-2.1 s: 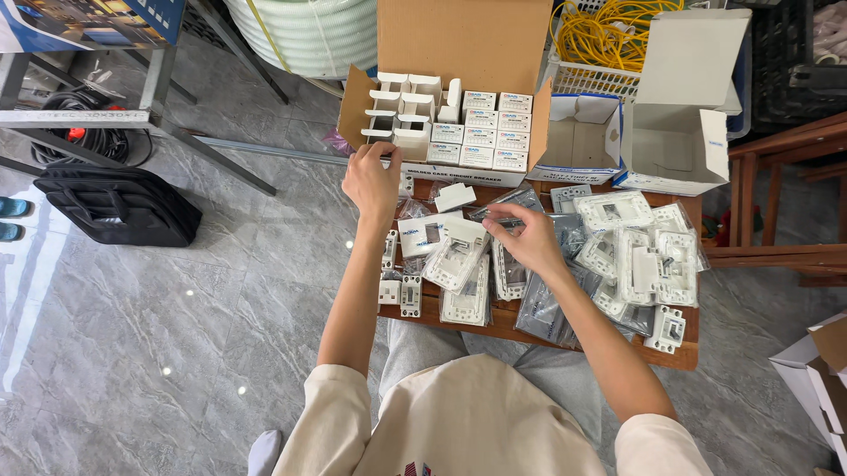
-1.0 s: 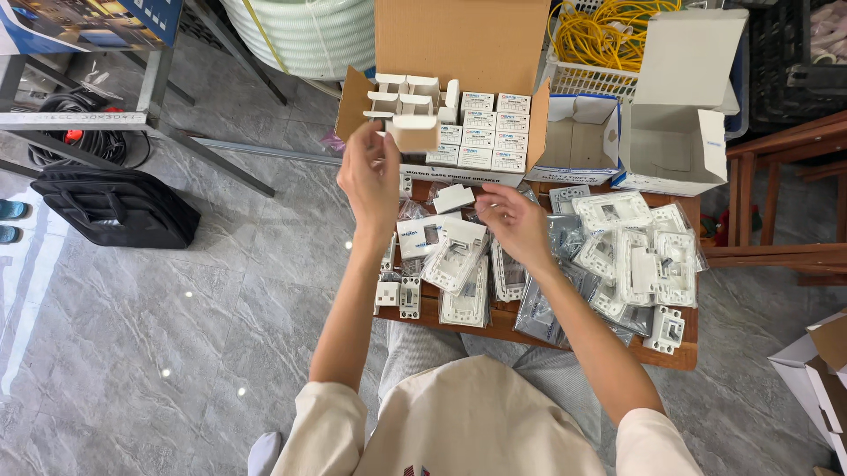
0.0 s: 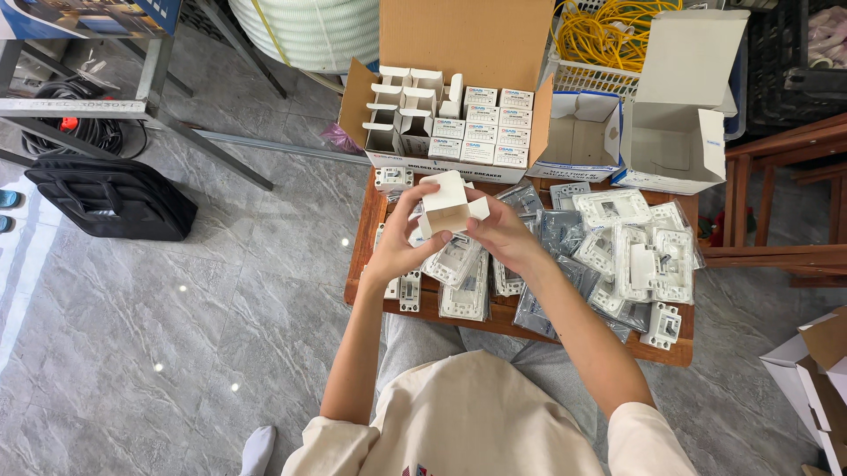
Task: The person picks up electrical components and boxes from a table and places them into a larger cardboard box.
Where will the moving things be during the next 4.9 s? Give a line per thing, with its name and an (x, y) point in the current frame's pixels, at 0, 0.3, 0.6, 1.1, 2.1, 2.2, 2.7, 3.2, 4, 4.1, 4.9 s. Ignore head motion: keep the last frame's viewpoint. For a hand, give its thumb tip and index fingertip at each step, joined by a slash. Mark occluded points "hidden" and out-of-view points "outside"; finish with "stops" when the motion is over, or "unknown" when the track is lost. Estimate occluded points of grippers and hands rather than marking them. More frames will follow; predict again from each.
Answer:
small white carton with brown interior: (447, 209) (444, 205) (440, 205) (448, 213) (419, 200) (419, 199) (423, 195) (423, 199) (363, 202) (356, 204) (376, 203)
white circuit breaker: hidden hidden hidden hidden (469, 199) (472, 193) (469, 177) (454, 187) (373, 199) (366, 200) (378, 207)
left hand: (451, 238)/(436, 189) (445, 232)/(431, 185) (438, 228)/(427, 181) (450, 244)/(434, 192) (420, 221)/(398, 183) (423, 221)/(402, 182) (441, 217)/(422, 170) (436, 222)/(417, 180) (385, 220)/(347, 191) (378, 219)/(340, 194) (393, 224)/(359, 194)
right hand: (463, 220)/(453, 191) (471, 203)/(455, 196) (464, 207)/(455, 192) (478, 214)/(454, 190) (474, 195)/(475, 173) (480, 190)/(483, 164) (465, 186)/(489, 153) (442, 198)/(459, 167) (449, 211)/(448, 202) (436, 209)/(434, 200) (430, 196)/(430, 192)

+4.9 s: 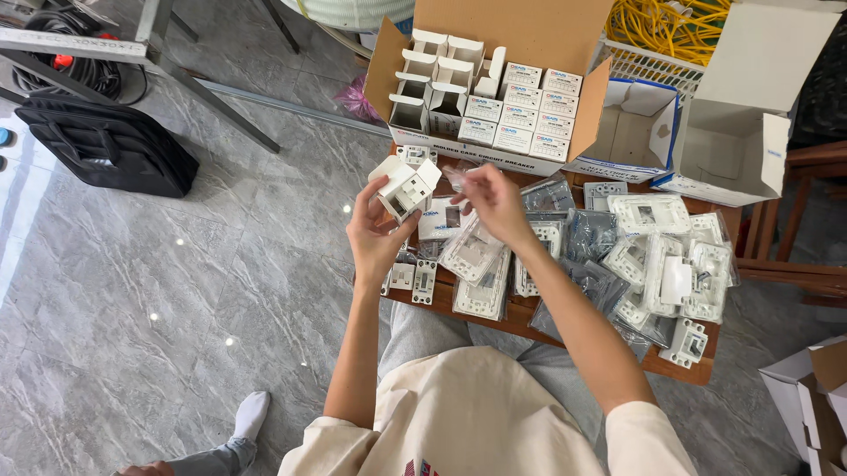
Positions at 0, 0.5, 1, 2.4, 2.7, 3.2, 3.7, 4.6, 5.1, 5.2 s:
small white carton with brown interior: (404, 189) (437, 201) (460, 206) (477, 208) (482, 217) (482, 219) (478, 223) (478, 228) (474, 221) (476, 216)
white circuit breaker: (406, 194) (441, 206) (461, 217) hidden hidden hidden hidden hidden hidden hidden
small clear bag of screws: (457, 178) (510, 184) (477, 210) hidden hidden hidden hidden hidden hidden hidden
left hand: (422, 215)/(387, 179) (441, 223)/(420, 183) (463, 232)/(450, 190) (475, 228)/(466, 190) (484, 237)/(483, 207) (480, 235)/(477, 208) (477, 228)/(471, 205) stops
right hand: (464, 187)/(464, 181) (513, 199)/(513, 172) (471, 217)/(470, 209) (489, 214)/(482, 191) (527, 164)/(506, 156) (502, 194)/(493, 183) (488, 219)/(479, 189) (492, 209)/(482, 198) (482, 221)/(481, 204) (483, 229)/(480, 207)

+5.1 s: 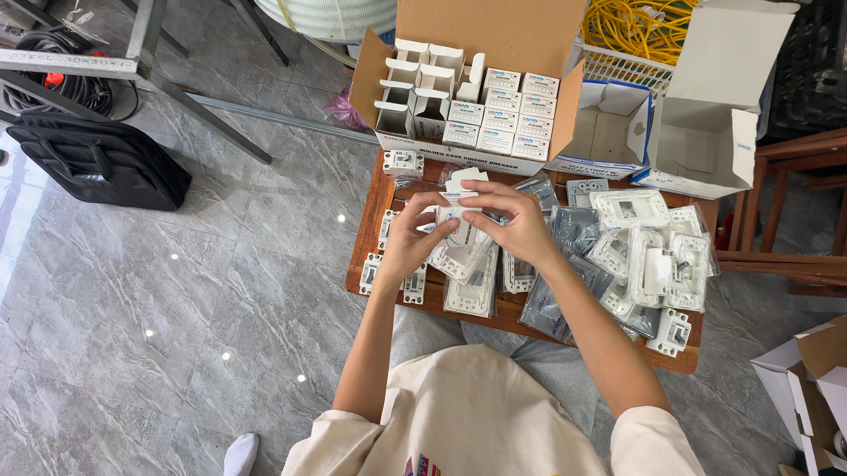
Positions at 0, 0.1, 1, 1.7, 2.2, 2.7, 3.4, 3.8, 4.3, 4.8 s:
small white carton with brown interior: (457, 218) (458, 214) (431, 113) (425, 125) stops
white circuit breaker: (402, 163) (402, 163) (402, 163) (402, 163) (402, 163) (402, 163) (414, 169) (452, 199) (454, 216) (460, 213)
left hand: (451, 223)/(443, 205) (457, 224)/(449, 204) (422, 214)/(416, 195) (417, 210)/(413, 195) (418, 218)/(416, 205) (405, 191)/(392, 176) (432, 181)/(397, 168) (469, 218)/(433, 171) (451, 213)/(445, 186) (448, 212)/(444, 179)
right hand: (464, 217)/(462, 201) (465, 225)/(461, 204) (439, 115)/(437, 93) (430, 136)/(420, 127) (453, 159)/(447, 144) (493, 217)/(492, 214) (495, 223)/(492, 213) (486, 205)/(472, 185) (474, 218)/(458, 197) (480, 220)/(464, 195)

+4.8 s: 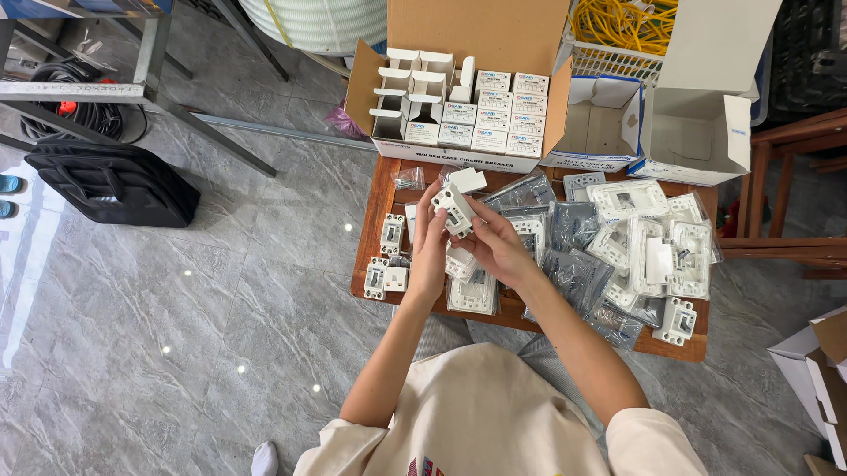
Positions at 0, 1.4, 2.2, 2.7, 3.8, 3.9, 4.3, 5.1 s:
white circuit breaker: (454, 212) (505, 219) (504, 230) (520, 233) (536, 234) stops
small white carton with grey interior: (386, 126) (386, 126) (386, 126) (386, 126) (387, 114) (385, 115) (458, 179) (467, 227)
left hand: (442, 210)/(437, 180) (495, 245)/(479, 215) (492, 241)/(489, 209) (453, 214)/(449, 193) (363, 113)/(364, 109) (353, 108)/(362, 103) (425, 180)/(437, 151) (441, 230)/(448, 192)
right hand: (475, 217)/(458, 195) (522, 212)/(511, 187) (488, 256)/(508, 199) (508, 245)/(529, 214) (533, 225)/(556, 197) (537, 222)/(561, 196) (505, 225)/(523, 192) (498, 230)/(483, 216)

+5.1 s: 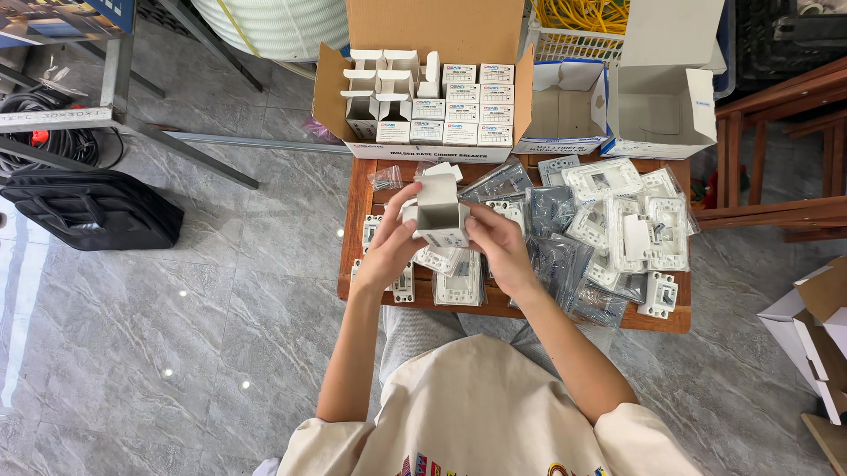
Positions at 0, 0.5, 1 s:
small white carton with grey interior: (439, 218) (443, 227) (430, 198)
left hand: (412, 223)/(417, 185) (429, 251)/(418, 196) (419, 228)/(401, 187)
right hand: (469, 218)/(453, 206) (471, 224)/(455, 202) (504, 228)/(498, 195)

